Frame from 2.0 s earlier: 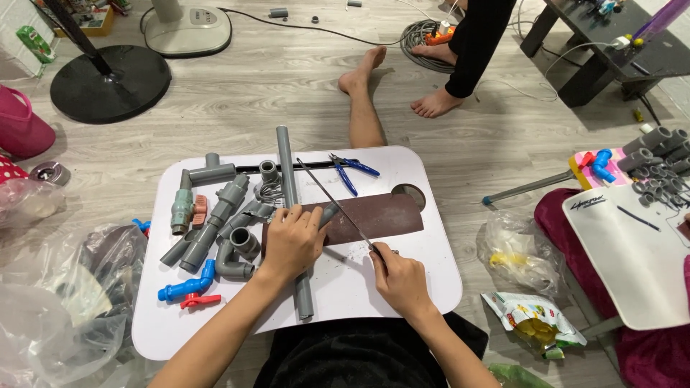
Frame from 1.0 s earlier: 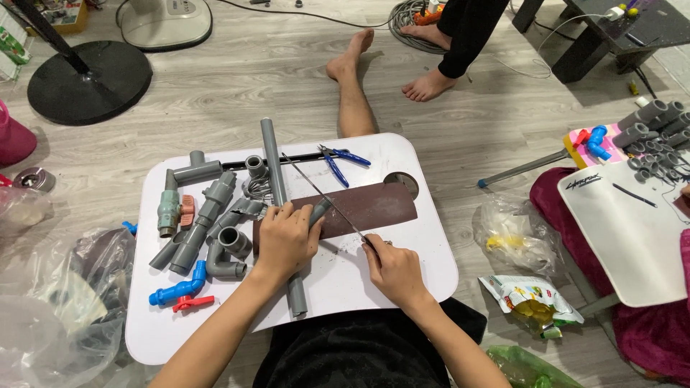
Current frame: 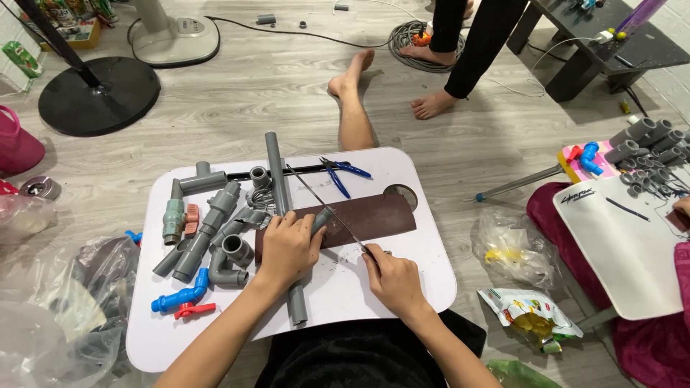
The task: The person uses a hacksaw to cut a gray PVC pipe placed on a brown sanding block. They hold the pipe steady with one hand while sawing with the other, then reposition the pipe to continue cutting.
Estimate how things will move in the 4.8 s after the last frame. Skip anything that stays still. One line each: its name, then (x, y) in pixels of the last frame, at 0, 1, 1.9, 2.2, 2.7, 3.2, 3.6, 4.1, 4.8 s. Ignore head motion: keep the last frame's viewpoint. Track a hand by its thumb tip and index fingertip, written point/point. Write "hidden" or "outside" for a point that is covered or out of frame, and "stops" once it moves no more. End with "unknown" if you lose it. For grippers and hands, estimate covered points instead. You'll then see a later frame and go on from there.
short gray PVC pipe: (318, 221) (318, 219) (313, 218) (330, 230) (329, 229) (328, 229) (328, 230) (328, 231) (317, 223)
left hand: (324, 227)/(313, 219) (320, 225)/(308, 218) (313, 219)/(306, 223) (327, 234)/(322, 230) (328, 233)/(322, 228) (329, 232)/(320, 231) (327, 234)/(319, 232) (327, 235)/(320, 233) (319, 227)/(311, 231)

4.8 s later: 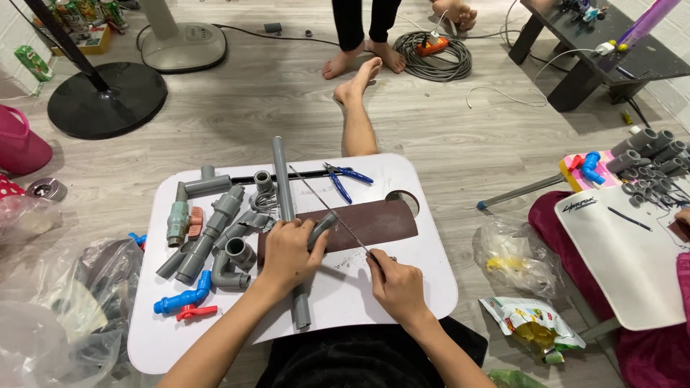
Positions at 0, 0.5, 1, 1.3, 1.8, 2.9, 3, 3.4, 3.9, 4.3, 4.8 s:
left hand: (323, 231)/(315, 235) (320, 233)/(317, 217) (323, 231)/(317, 227) (323, 232)/(317, 227) (323, 232)/(316, 227) (320, 231)/(314, 228) (324, 233)/(318, 231) (316, 226)/(310, 220) (322, 228)/(315, 223) (324, 230)/(317, 227) (324, 232)/(318, 230)

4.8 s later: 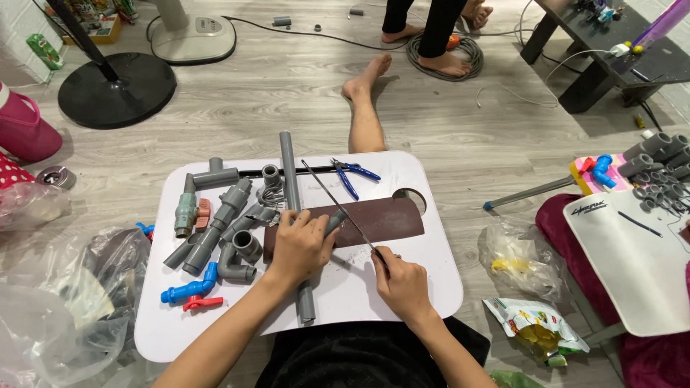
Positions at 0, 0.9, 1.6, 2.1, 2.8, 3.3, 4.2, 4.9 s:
short gray PVC pipe: (332, 223) (333, 223) (332, 221) (330, 220) (330, 220) (330, 220) (332, 223) (321, 214)
left hand: (333, 227)/(327, 224) (338, 228)/(327, 220) (337, 227)/(326, 218) (335, 226)/(325, 217) (336, 226)/(326, 217) (335, 227)/(325, 218) (338, 227)/(328, 217) (329, 220)/(317, 210)

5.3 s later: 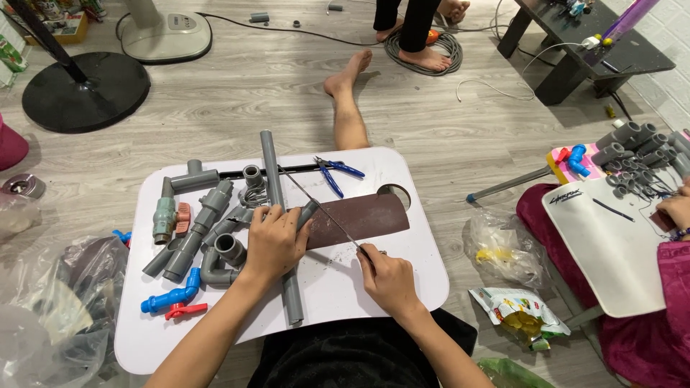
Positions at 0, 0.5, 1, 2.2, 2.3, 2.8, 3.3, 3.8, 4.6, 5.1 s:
short gray PVC pipe: (305, 213) (304, 214) (318, 223) (305, 215) (305, 215) (305, 214) (309, 218) stops
left hand: (313, 219)/(301, 211) (313, 220)/(300, 211) (322, 228)/(313, 218) (313, 220)/(301, 213) (313, 221)/(301, 213) (313, 220)/(301, 212) (315, 222)/(303, 214) stops

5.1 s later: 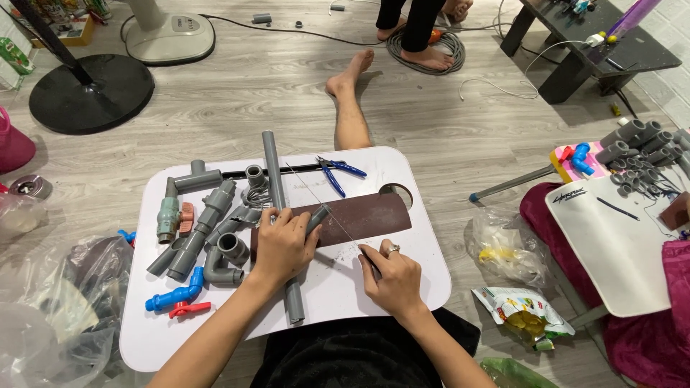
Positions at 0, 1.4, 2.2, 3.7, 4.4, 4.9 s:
short gray PVC pipe: (315, 219) (311, 216) (314, 219) (320, 225) (333, 234) (330, 236)
left hand: (321, 224)/(309, 217) (318, 221)/(306, 212) (319, 223)/(308, 215) (320, 228)/(314, 216) (333, 237)/(327, 225) (335, 240)/(327, 230)
right hand: (362, 254)/(361, 249) (363, 253)/(363, 252) (364, 254)/(362, 253) (363, 256)/(351, 236) stops

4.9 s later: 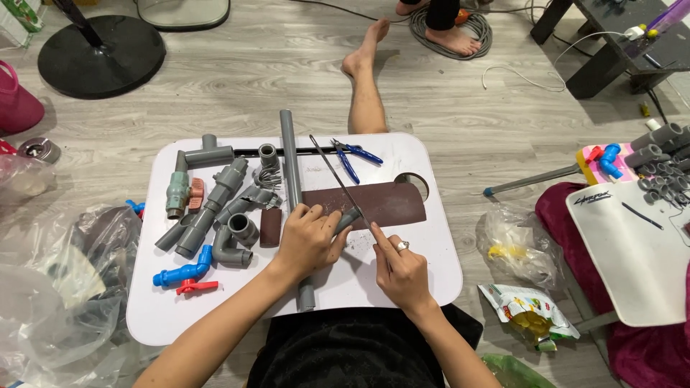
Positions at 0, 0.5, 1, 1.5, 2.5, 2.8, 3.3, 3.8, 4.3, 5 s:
short gray PVC pipe: (343, 221) (344, 222) (340, 224) (329, 205) (327, 201) stops
left hand: (348, 226)/(340, 214) (348, 229)/(339, 219) (349, 227)/(333, 229) (333, 210)/(323, 201) (331, 207)/(322, 195) stops

